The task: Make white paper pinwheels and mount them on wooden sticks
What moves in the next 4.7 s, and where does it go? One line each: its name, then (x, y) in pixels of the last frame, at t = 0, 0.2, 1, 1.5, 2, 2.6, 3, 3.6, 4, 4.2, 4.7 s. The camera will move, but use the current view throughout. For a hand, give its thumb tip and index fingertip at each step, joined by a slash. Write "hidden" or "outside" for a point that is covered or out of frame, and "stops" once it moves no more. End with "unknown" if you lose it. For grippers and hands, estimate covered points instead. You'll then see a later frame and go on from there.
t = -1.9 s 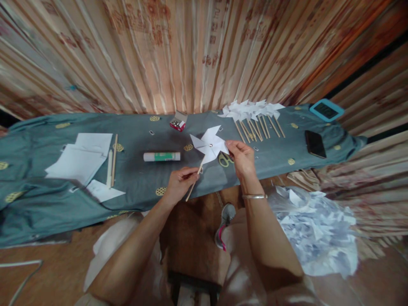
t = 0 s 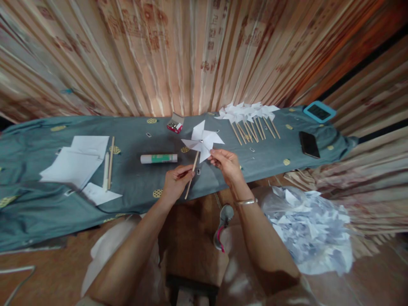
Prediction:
left hand: (197, 172)/(196, 167) (197, 172)/(196, 167) (197, 172)/(197, 167) (198, 173)/(197, 168) (201, 176)/(200, 171) (200, 174)/(198, 168) (199, 174)/(198, 168) (199, 175)/(198, 168) (203, 179)/(201, 173) (201, 178)/(199, 172) (200, 176)/(198, 171)
right hand: (209, 151)/(210, 156) (208, 151)/(209, 157) (203, 155)/(205, 160) (208, 151)/(207, 156) (218, 147)/(218, 153) (209, 153)/(211, 158) (203, 155)/(206, 162) (228, 149)/(227, 152) (224, 145)/(222, 147) (222, 145)/(221, 149) (215, 149)/(215, 154)

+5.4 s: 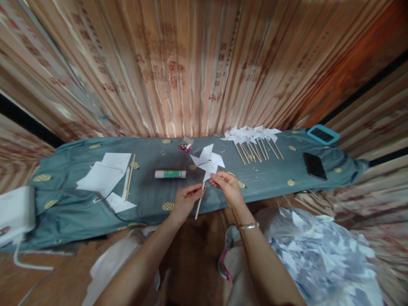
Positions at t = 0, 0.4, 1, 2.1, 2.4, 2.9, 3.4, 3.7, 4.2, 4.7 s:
white paper pinwheel on a wooden stick: (208, 162) (208, 162) (212, 163) (233, 139) (229, 141) stops
right hand: (210, 174)/(212, 179) (205, 178)/(207, 184) (206, 185)/(206, 191) (235, 148)/(235, 149) (222, 157)/(222, 156) (199, 177)/(200, 171) stops

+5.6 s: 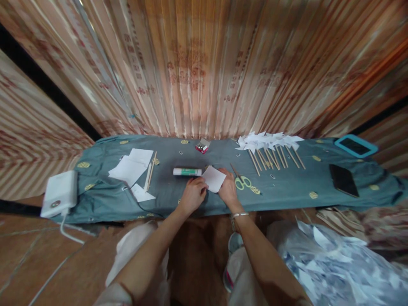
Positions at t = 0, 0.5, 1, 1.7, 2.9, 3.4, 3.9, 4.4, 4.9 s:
white paper square: (214, 178) (210, 173) (213, 183) (212, 189) (210, 184) stops
left hand: (203, 189)/(209, 189) (202, 180)/(206, 179) (204, 179)/(204, 171) (204, 191)/(204, 178) (204, 194)/(209, 185) (210, 203)/(213, 190) (211, 206)/(212, 191) (201, 204)/(204, 195) (195, 206)/(197, 198)
right hand: (215, 179)/(215, 172) (223, 180)/(219, 176) (227, 179)/(225, 183) (223, 204)/(218, 197) (215, 180)/(214, 182) (215, 180)/(214, 182) (213, 182)/(214, 180) (227, 187)/(226, 180) (224, 186)/(222, 185)

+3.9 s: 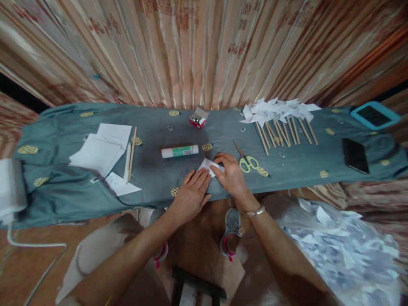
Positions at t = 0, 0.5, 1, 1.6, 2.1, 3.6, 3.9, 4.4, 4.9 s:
white paper square: (209, 167) (209, 171) (207, 171) (207, 168) (210, 178) (204, 177) stops
left hand: (210, 195)/(211, 177) (199, 194)/(202, 182) (191, 197)/(193, 186) (207, 188)/(220, 177) (206, 189)/(211, 189) (195, 184)/(199, 180) (195, 183)/(198, 179) (195, 182)/(197, 180) (200, 188)/(208, 186)
right hand: (212, 166)/(213, 163) (229, 170)/(228, 162) (227, 171)/(223, 168) (218, 186)/(213, 182) (227, 190)/(214, 178) (214, 175)/(213, 174) (214, 175)/(213, 174) (214, 174)/(213, 173) (214, 176)/(211, 176)

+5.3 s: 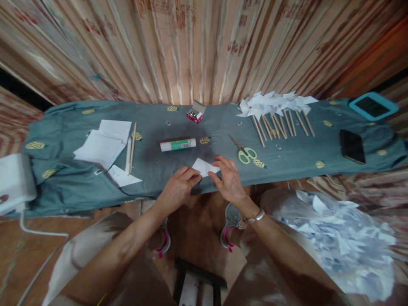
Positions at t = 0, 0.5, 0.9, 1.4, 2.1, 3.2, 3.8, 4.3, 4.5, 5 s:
white paper square: (203, 167) (201, 170) (202, 170) (204, 165) (201, 160) (178, 133) (183, 136) (183, 136) (183, 136) (186, 138)
green-handled scissors: (243, 151) (243, 151) (243, 151) (243, 151) (241, 151) (203, 176) stops
left hand: (195, 182)/(203, 179) (177, 188)/(188, 185) (175, 187)/(186, 186) (190, 165)/(191, 159) (194, 161)/(190, 164) (172, 138)/(171, 139) (176, 140)/(176, 140) (176, 141)/(176, 140) (176, 141)/(176, 139) (180, 143)/(179, 143)
right hand: (210, 172)/(211, 166) (224, 169)/(219, 168) (216, 171)/(214, 167) (219, 167)/(218, 167) (245, 156)/(246, 151) (204, 191)/(194, 177) (205, 190)/(195, 176) (204, 190)/(196, 177) stops

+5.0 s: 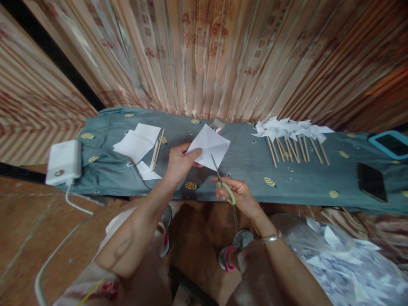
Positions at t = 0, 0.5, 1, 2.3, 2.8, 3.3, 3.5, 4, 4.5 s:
white paper square: (209, 147) (210, 148) (209, 148) (211, 153) (221, 179) (225, 158) (225, 160) (219, 157) (211, 145)
green-handled scissors: (221, 182) (221, 182) (221, 181) (249, 170) (242, 172) (245, 166) (243, 167) (240, 172) (224, 189)
left hand: (204, 150)/(202, 150) (204, 151)/(202, 151) (205, 151)/(203, 151) (204, 155)/(203, 157) (217, 175)/(211, 177) (229, 171)/(223, 165) (226, 170)/(222, 164) (224, 161)/(219, 159) (216, 150)/(210, 147)
right hand: (217, 191)/(212, 181) (218, 191)/(212, 181) (217, 191)/(213, 182) (240, 177)/(239, 169) (232, 184)/(236, 171) (230, 172)/(237, 166) (229, 174)/(235, 167) (228, 181)/(230, 173) (220, 196)/(214, 191)

